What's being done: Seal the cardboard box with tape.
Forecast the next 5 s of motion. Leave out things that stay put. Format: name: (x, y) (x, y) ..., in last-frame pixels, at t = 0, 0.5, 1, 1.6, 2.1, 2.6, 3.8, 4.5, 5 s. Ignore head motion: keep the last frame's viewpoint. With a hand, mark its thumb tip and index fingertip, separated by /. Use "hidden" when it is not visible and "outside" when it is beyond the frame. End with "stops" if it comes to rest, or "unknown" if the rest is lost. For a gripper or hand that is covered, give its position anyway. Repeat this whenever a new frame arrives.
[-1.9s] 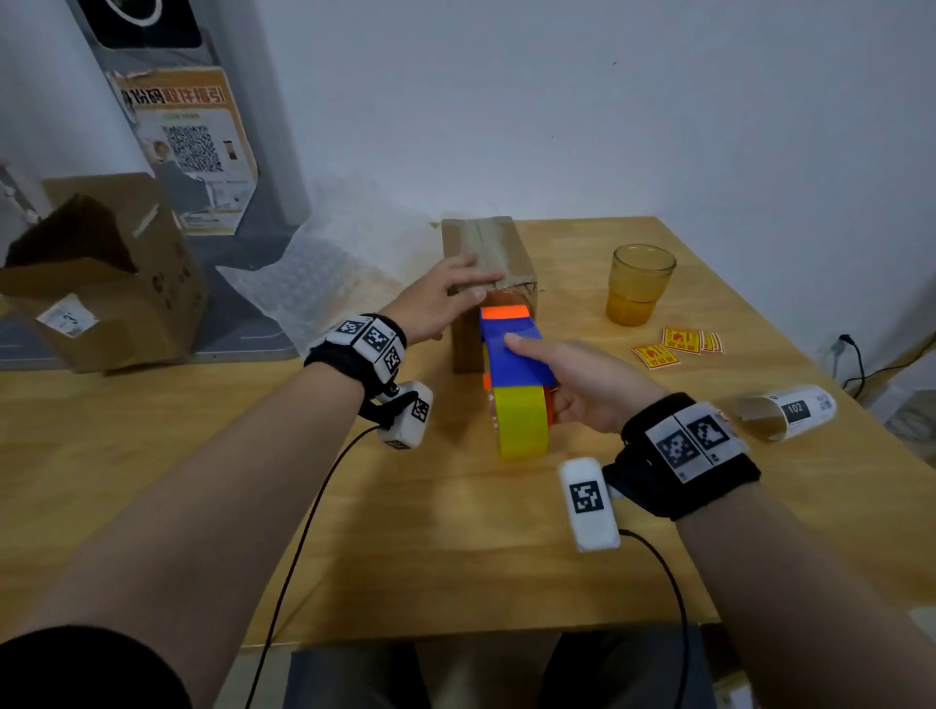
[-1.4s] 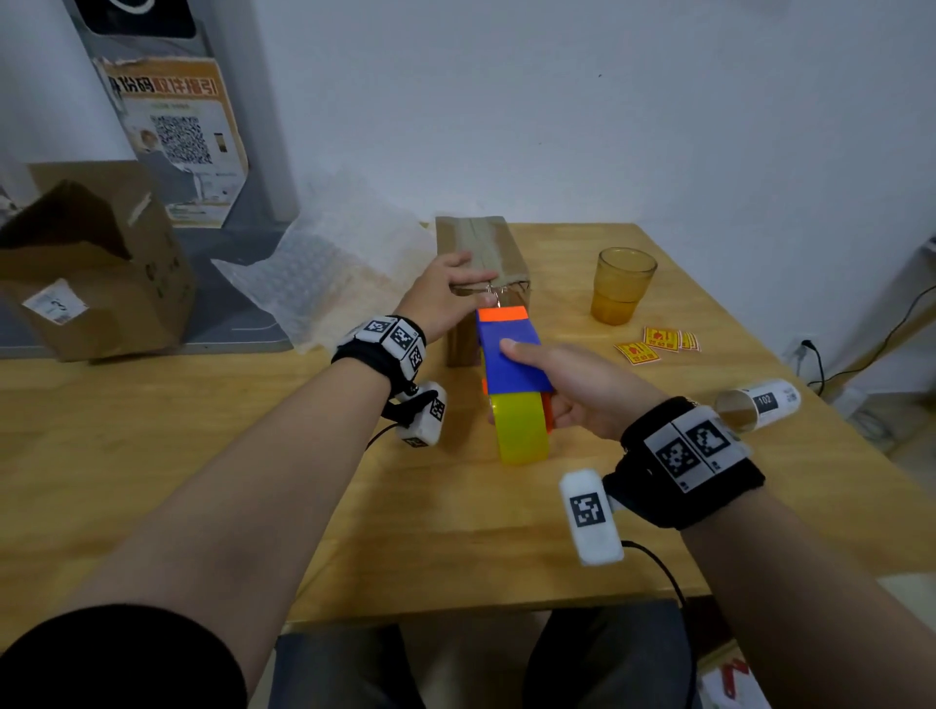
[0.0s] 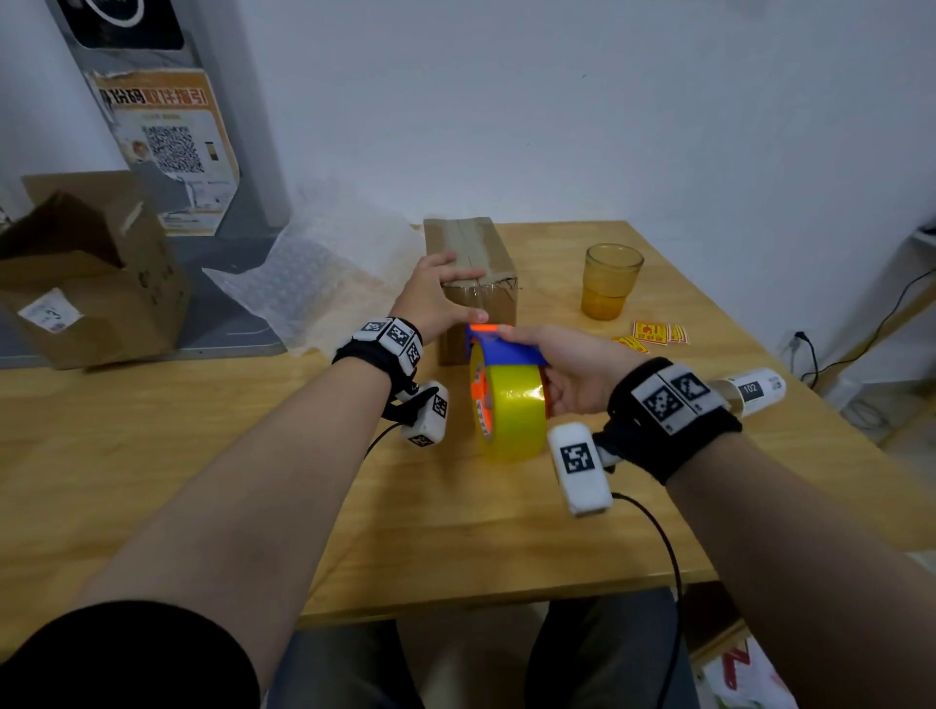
blue and orange tape dispenser: (506, 389) (496, 391) (560, 362) (545, 346) (530, 338) stops
left hand: (487, 317)/(481, 271) (489, 323)/(483, 277) (465, 270)/(478, 268) (455, 282)/(469, 268) (429, 252)/(423, 270) (459, 310)/(432, 312) (454, 260)/(452, 253) (476, 312)/(457, 271) (478, 306)/(466, 253)
right hand: (496, 330)/(493, 364) (497, 328)/(488, 363) (546, 344)/(573, 350) (512, 325)/(547, 344) (467, 254)/(451, 260) (465, 260)/(452, 267) (465, 258)/(465, 284) (475, 244)/(457, 268) (526, 259)/(523, 288)

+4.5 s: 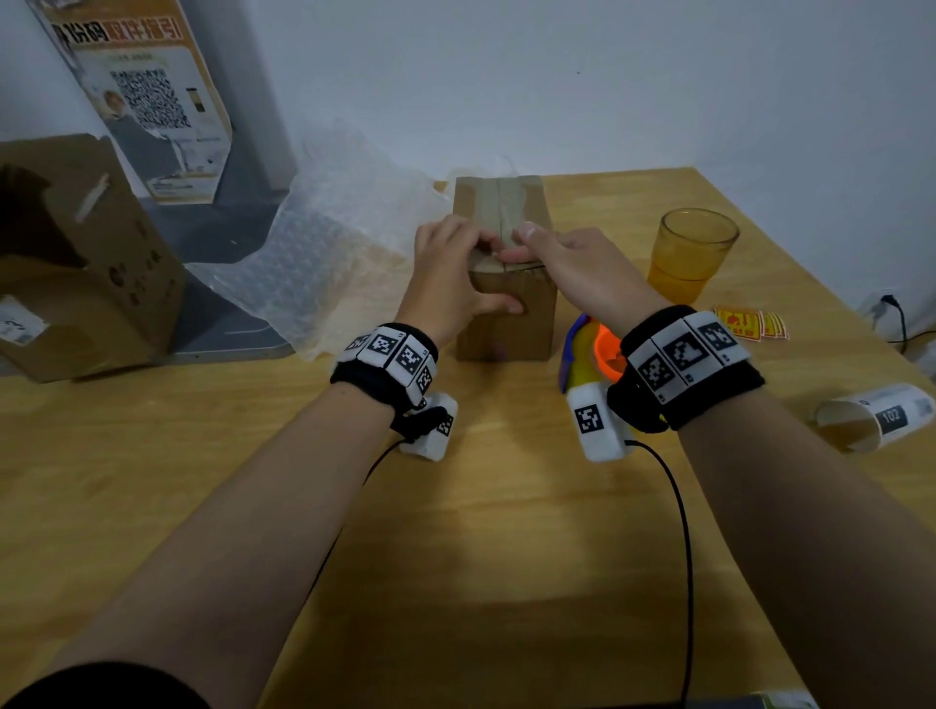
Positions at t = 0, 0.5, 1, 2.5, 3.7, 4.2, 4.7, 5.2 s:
blue and orange tape dispenser: (591, 354) (591, 354) (610, 374) (565, 239) (572, 258) (643, 230) (751, 240) (720, 256)
left hand: (522, 309)/(498, 255) (526, 305)/(510, 233) (480, 291)/(500, 257) (473, 108)/(467, 153) (454, 219)/(470, 230) (486, 202)/(490, 205) (432, 233)/(449, 246) (424, 248)/(431, 253)
right hand: (525, 225)/(500, 256) (594, 245)/(588, 285) (557, 355)/(608, 365) (648, 230)/(565, 229) (595, 202)/(599, 229) (620, 195)/(647, 231) (717, 216)/(765, 243) (694, 242)/(727, 259)

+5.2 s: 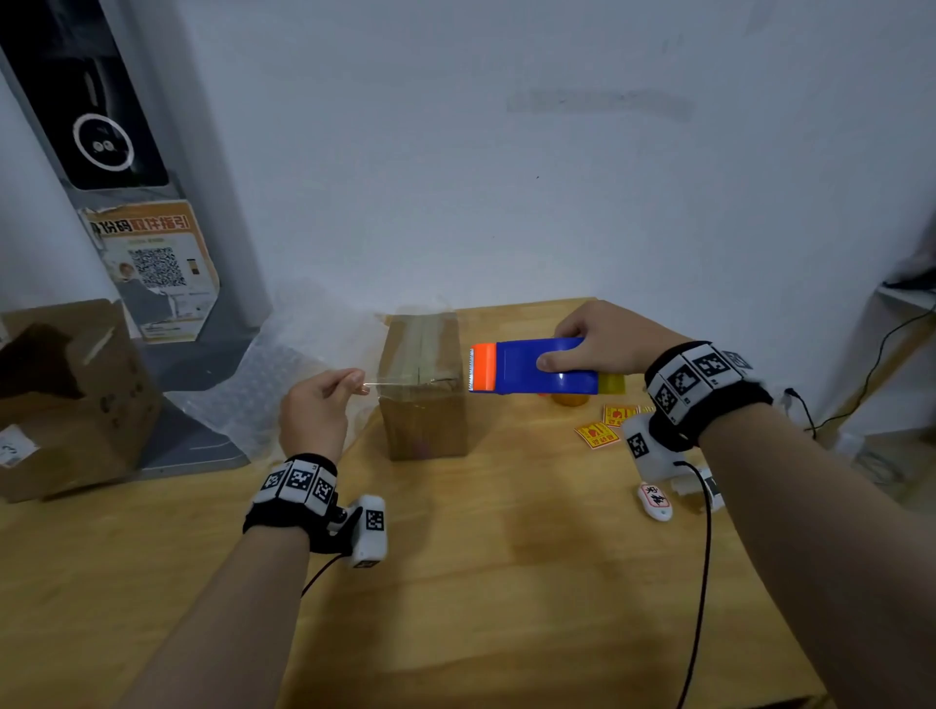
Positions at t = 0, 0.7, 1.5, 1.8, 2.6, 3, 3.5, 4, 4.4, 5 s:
small taped cardboard box: (424, 384) (421, 381) (411, 366) (411, 367) (409, 367) (402, 366) (400, 367) (401, 370) (399, 372) (416, 374)
blue and orange tape dispenser: (544, 368) (517, 369) (441, 374) (444, 376) (462, 387) (437, 387) (432, 391) (481, 413) (464, 420) (455, 397)
left hand: (355, 371)/(362, 374) (363, 376)/(372, 365) (383, 353)/(391, 343) (401, 358)/(414, 351) (422, 379)/(415, 352) (417, 376)/(413, 350) (420, 374)/(414, 350) (402, 353)/(398, 332) (357, 359)/(329, 352) (402, 358)/(366, 346)
right hand: (536, 359)/(563, 370) (518, 367)/(554, 375) (447, 371)/(478, 384) (455, 376)/(490, 389) (452, 376)/(500, 384) (435, 357)/(467, 364) (439, 355)/(464, 367) (479, 403)/(514, 410) (465, 420)/(495, 414) (416, 346)/(447, 337)

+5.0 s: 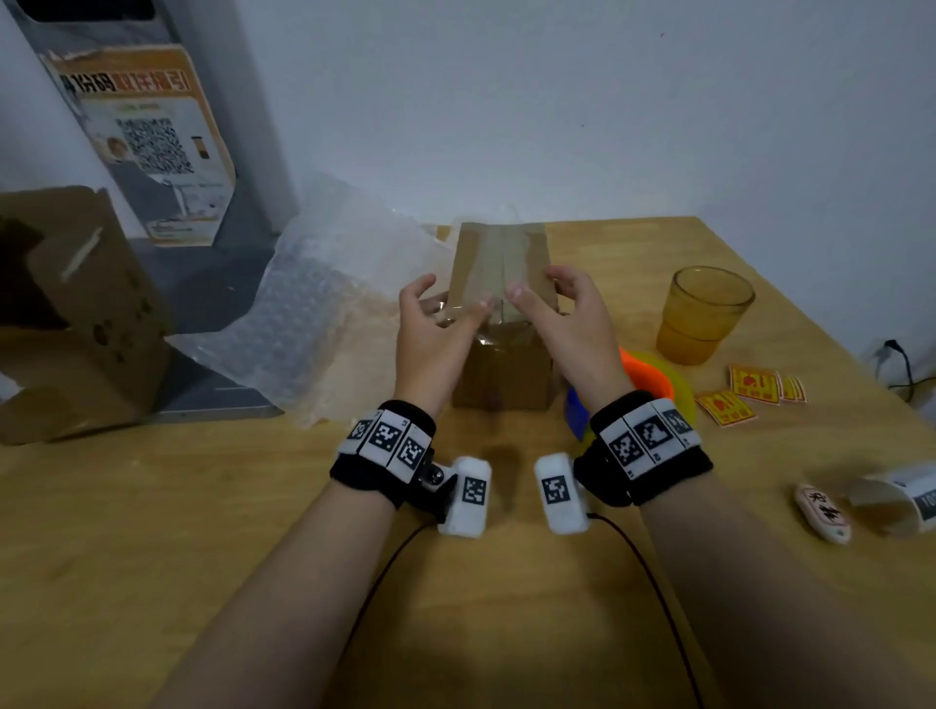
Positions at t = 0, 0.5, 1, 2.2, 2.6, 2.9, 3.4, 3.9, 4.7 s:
small taped cardboard box: (502, 316) (503, 312) (505, 314) (502, 314) (498, 314) (492, 314) (492, 315) (493, 317) (498, 266)
left hand: (488, 296)/(435, 273) (494, 294)/(443, 280) (468, 292)/(450, 289) (498, 294)/(467, 268) (447, 285)/(442, 271) (498, 326)/(494, 291) (473, 338)/(478, 294) (453, 323)/(467, 295) (435, 294)/(439, 234)
right hand: (511, 280)/(545, 267) (511, 293)/(539, 271) (548, 289)/(547, 274) (561, 281)/(544, 275) (563, 311)/(547, 278) (497, 313)/(497, 286) (514, 351)/(500, 297) (519, 336)/(520, 306) (516, 285)/(566, 228)

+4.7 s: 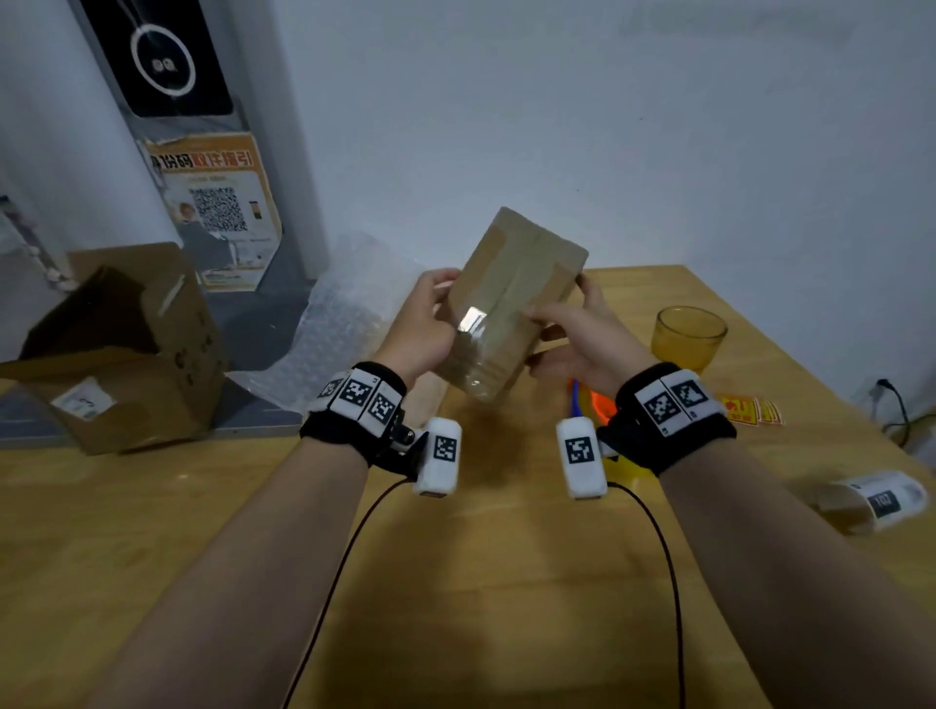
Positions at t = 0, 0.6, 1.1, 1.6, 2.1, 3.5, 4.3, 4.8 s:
small taped cardboard box: (507, 304) (492, 371) (485, 392) (483, 393) (487, 367) (497, 394) stops
blue and orange tape dispenser: (603, 417) (603, 417) (603, 417) (603, 417) (612, 421) (563, 336) (559, 361) (585, 359)
left hand: (456, 326)/(459, 279) (490, 382)/(463, 270) (422, 355)/(443, 305) (509, 408)/(491, 338) (516, 372)/(489, 323) (476, 278)/(489, 290) (459, 328)/(474, 333) (406, 314)/(422, 327)
right hand: (523, 319)/(563, 274) (571, 289)/(549, 284) (520, 366)/(538, 372) (555, 373)/(566, 389) (571, 430)/(609, 405) (639, 338)/(587, 320) (616, 333)/(570, 342) (583, 319)/(605, 350)

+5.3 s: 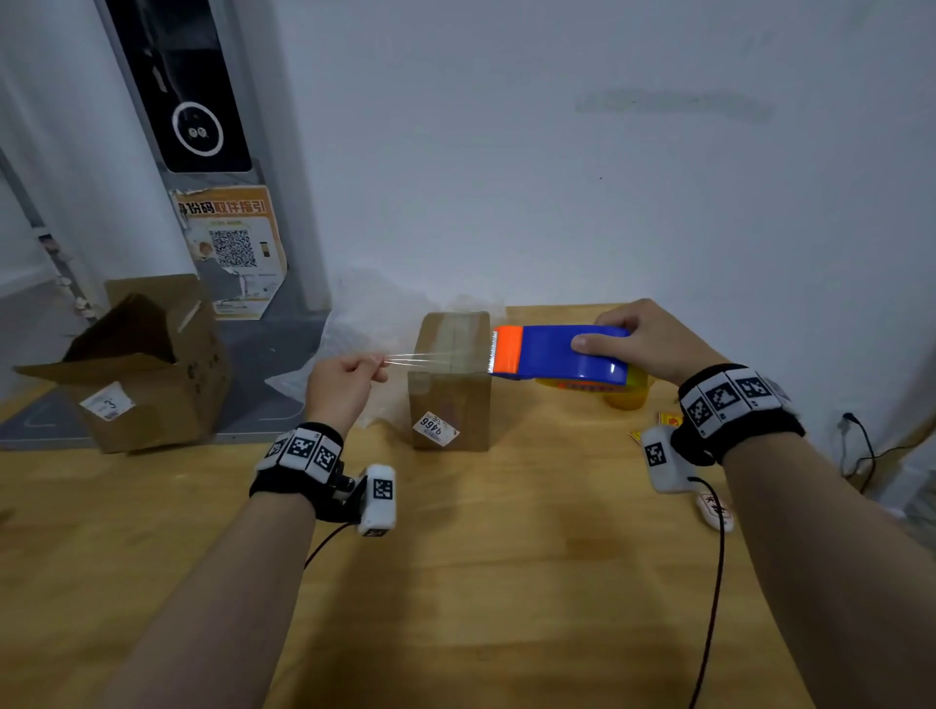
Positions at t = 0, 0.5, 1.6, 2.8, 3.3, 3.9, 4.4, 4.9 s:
small taped cardboard box: (450, 382) (450, 382) (439, 350) (439, 349) (438, 347) (427, 358) (441, 359) (442, 357)
blue and orange tape dispenser: (565, 358) (566, 371) (503, 370) (524, 385) (543, 390) (534, 422) (547, 419) (547, 419)
left hand: (373, 354)/(389, 364) (384, 363)/(399, 375) (427, 343)/(438, 336) (466, 358)/(443, 352) (479, 355)/(448, 351) (398, 340)/(372, 333) (449, 349)/(410, 342) (436, 353)/(427, 354)
right hand: (570, 339)/(588, 357) (571, 356)/(589, 373) (505, 358)/(526, 374) (506, 358)/(551, 379) (522, 367)/(563, 378) (505, 363)/(530, 391) (457, 346)/(484, 337) (461, 351)/(488, 339)

